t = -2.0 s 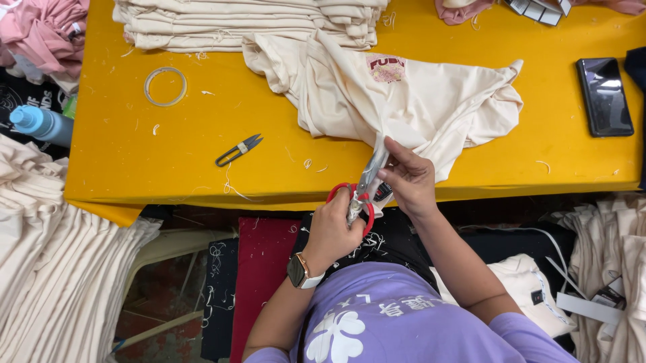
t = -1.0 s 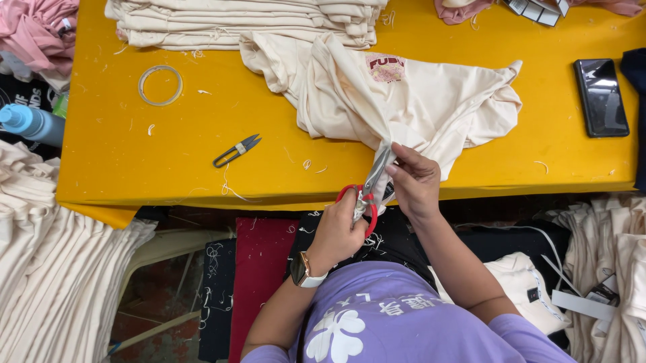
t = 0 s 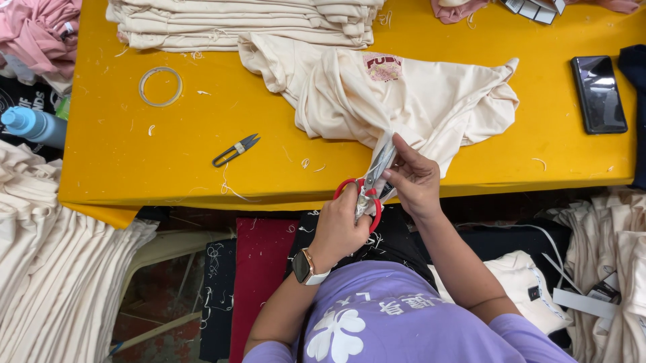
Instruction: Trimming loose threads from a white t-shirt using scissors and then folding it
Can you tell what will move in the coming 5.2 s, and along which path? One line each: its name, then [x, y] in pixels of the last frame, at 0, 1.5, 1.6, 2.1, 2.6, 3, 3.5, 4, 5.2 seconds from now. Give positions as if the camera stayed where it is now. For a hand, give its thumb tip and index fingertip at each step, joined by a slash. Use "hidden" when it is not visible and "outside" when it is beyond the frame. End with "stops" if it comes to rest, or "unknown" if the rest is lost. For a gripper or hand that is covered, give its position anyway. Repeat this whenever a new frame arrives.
red-handled scissors: [367, 188] [335, 165] [333, 176] [303, 200] [317, 198] [332, 206] [340, 216] [356, 219] [374, 215]
cream t-shirt with red logo: [387, 99] [384, 104] [384, 104] [380, 116] [401, 132] [393, 120] [390, 116] stops
left hand: [362, 216]/[362, 199] [361, 177]/[347, 164] [357, 185]/[343, 173] [327, 219]/[316, 205] [340, 222]/[331, 207] [357, 221]/[342, 209] [362, 235]/[350, 221] [368, 237]/[360, 221] [364, 236]/[366, 219]
right hand: [381, 175]/[397, 138] [376, 175]/[372, 143] [374, 162]/[364, 131] [371, 96]/[368, 67] [469, 104]/[494, 63] [395, 170]/[409, 158] [388, 184]/[401, 174] [390, 190]/[401, 161] [403, 193]/[417, 169]

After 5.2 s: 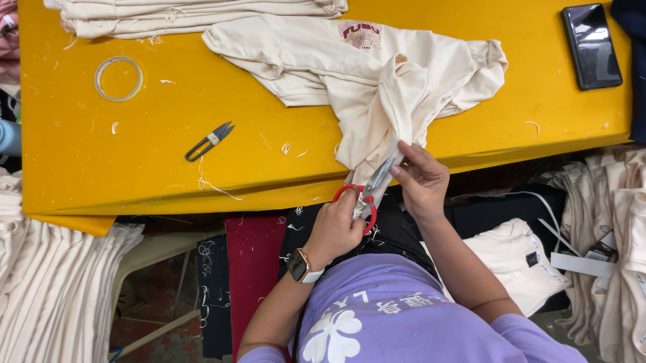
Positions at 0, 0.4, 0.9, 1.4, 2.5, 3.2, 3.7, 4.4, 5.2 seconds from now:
red-handled scissors: [364, 196] [367, 194] [370, 190] [372, 190] [377, 187] stops
left hand: [356, 219]/[357, 201] [359, 219]/[360, 203] [362, 217]/[362, 200] [368, 217]/[366, 201] [371, 216]/[370, 196] [372, 213]/[372, 193] [373, 214]/[372, 195] [375, 213]/[373, 195] [375, 211]/[375, 198]
right hand: [393, 170]/[406, 143] [392, 171]/[405, 144] [390, 172]/[404, 141] [390, 173]/[406, 140] [397, 171]/[414, 137] [398, 170]/[414, 134] [399, 168]/[417, 131] stops

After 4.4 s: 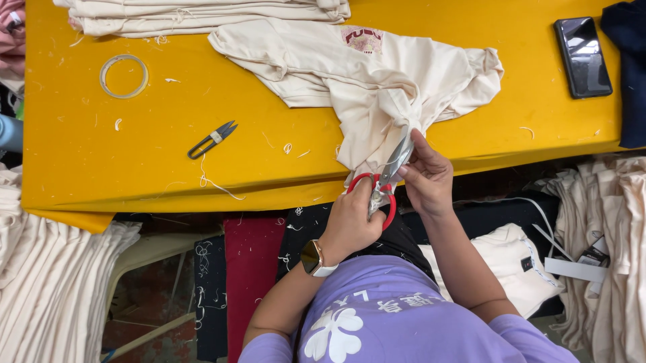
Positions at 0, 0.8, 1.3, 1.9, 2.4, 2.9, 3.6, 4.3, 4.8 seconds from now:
red-handled scissors: [382, 185] [380, 185] [379, 182] [374, 179] [375, 180] [361, 174] [379, 185] [378, 187] [365, 171]
left hand: [375, 212]/[373, 195] [375, 211]/[375, 198] [374, 207]/[375, 197] [370, 206]/[372, 185] [375, 208]/[373, 181] [365, 201]/[373, 166] [377, 215]/[378, 194] [376, 215]/[375, 198] [372, 178]/[373, 152]
right hand: [399, 169]/[416, 133] [399, 172]/[420, 134] [394, 176]/[413, 137] [388, 177]/[405, 144] [387, 180]/[404, 147] [387, 181]/[407, 145] [389, 183]/[414, 142] [388, 184]/[410, 145] [385, 179]/[406, 134]

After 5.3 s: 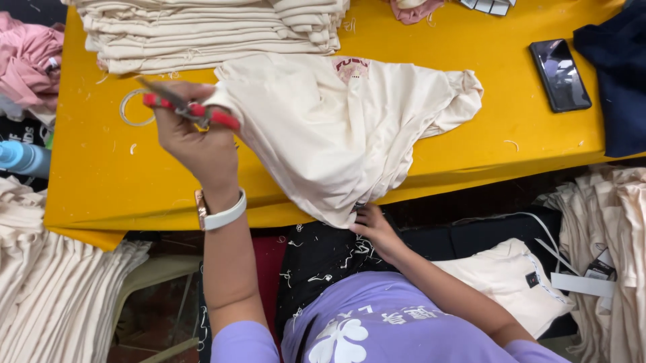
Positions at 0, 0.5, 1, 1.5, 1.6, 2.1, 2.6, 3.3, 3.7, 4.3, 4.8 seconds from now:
red-handled scissors: [186, 107] [161, 142] [263, 204] [287, 214] [292, 214] [349, 177] [314, 187] [311, 176] [314, 174] [297, 195] [294, 196]
cream t-shirt with red logo: [341, 123] [362, 98] [352, 95] [344, 101] [345, 103] [354, 100] stops
left hand: [221, 99]/[201, 91] [192, 150]/[192, 125] [288, 202]/[280, 186] [309, 219]/[307, 206] [316, 222]/[314, 210] [374, 188]/[363, 181] [354, 178]/[338, 177] [343, 176]/[334, 169] [339, 178]/[327, 170] [282, 216]/[284, 198] [284, 218]/[283, 202]
right hand: [353, 224]/[360, 204] [575, 70]/[557, 33] [330, 171]/[322, 163] [334, 186]/[337, 144] [337, 186]/[345, 141] [387, 153]/[407, 105] [360, 173]/[370, 131] [345, 173]/[352, 139] [342, 176]/[348, 142] [346, 174]/[351, 136] [346, 169]/[350, 139]

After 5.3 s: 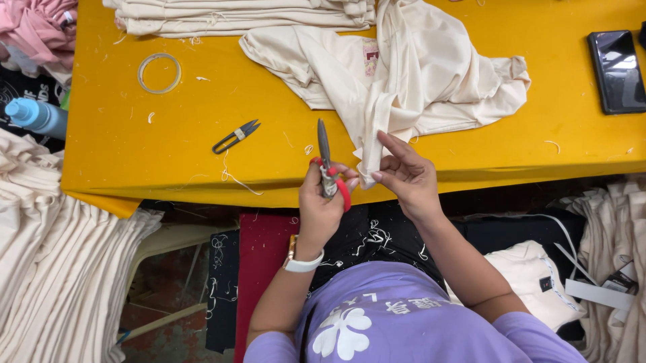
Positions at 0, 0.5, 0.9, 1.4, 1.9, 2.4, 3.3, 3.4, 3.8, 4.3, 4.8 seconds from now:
red-handled scissors: [329, 171] [335, 177] [357, 201] [360, 201] [362, 199] [341, 184] [344, 181] [342, 184] [339, 205] [356, 205] [361, 204]
left hand: [357, 181]/[344, 169] [352, 188]/[343, 177] [354, 226]/[350, 214] [358, 227]/[357, 214] [359, 223]/[358, 210] [360, 200]/[357, 183] [365, 195]/[352, 181] [362, 199]/[350, 186] [358, 219]/[348, 206] [351, 226]/[347, 214] [354, 228]/[352, 213]
right hand: [371, 176]/[382, 135] [379, 171]/[397, 129] [379, 175]/[400, 132] [382, 175]/[403, 134] [382, 176]/[402, 136] [380, 176]/[402, 137] [383, 178]/[388, 163] [380, 177]/[386, 162] [376, 179]/[387, 147] [379, 182]/[391, 149] [381, 180]/[397, 143]

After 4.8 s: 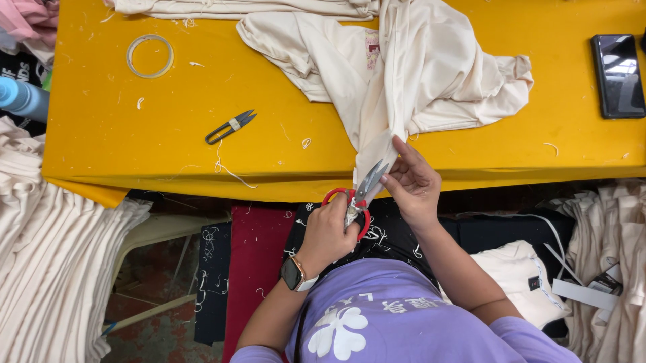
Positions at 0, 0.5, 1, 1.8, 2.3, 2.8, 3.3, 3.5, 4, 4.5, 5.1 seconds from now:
red-handled scissors: [357, 201] [359, 199] [362, 198] [370, 194] [372, 196] [373, 197] [374, 194] [376, 191] [375, 192] [374, 189] [332, 185]
left hand: [349, 224]/[348, 209] [353, 224]/[352, 207] [357, 224]/[355, 208] [364, 222]/[363, 201] [366, 223]/[364, 207] [367, 224]/[365, 209] [367, 220]/[366, 204] [369, 219]/[366, 202] [369, 219]/[368, 202] [371, 217]/[373, 198] [359, 200]/[343, 189]
right hand: [379, 177]/[398, 140] [384, 173]/[399, 142] [388, 171]/[400, 145] [390, 174]/[406, 142] [394, 174]/[408, 145] [400, 171]/[410, 150] [400, 171]/[412, 146] [397, 172]/[412, 141] [400, 167]/[414, 141] [393, 173]/[412, 137] [381, 168]/[385, 128]

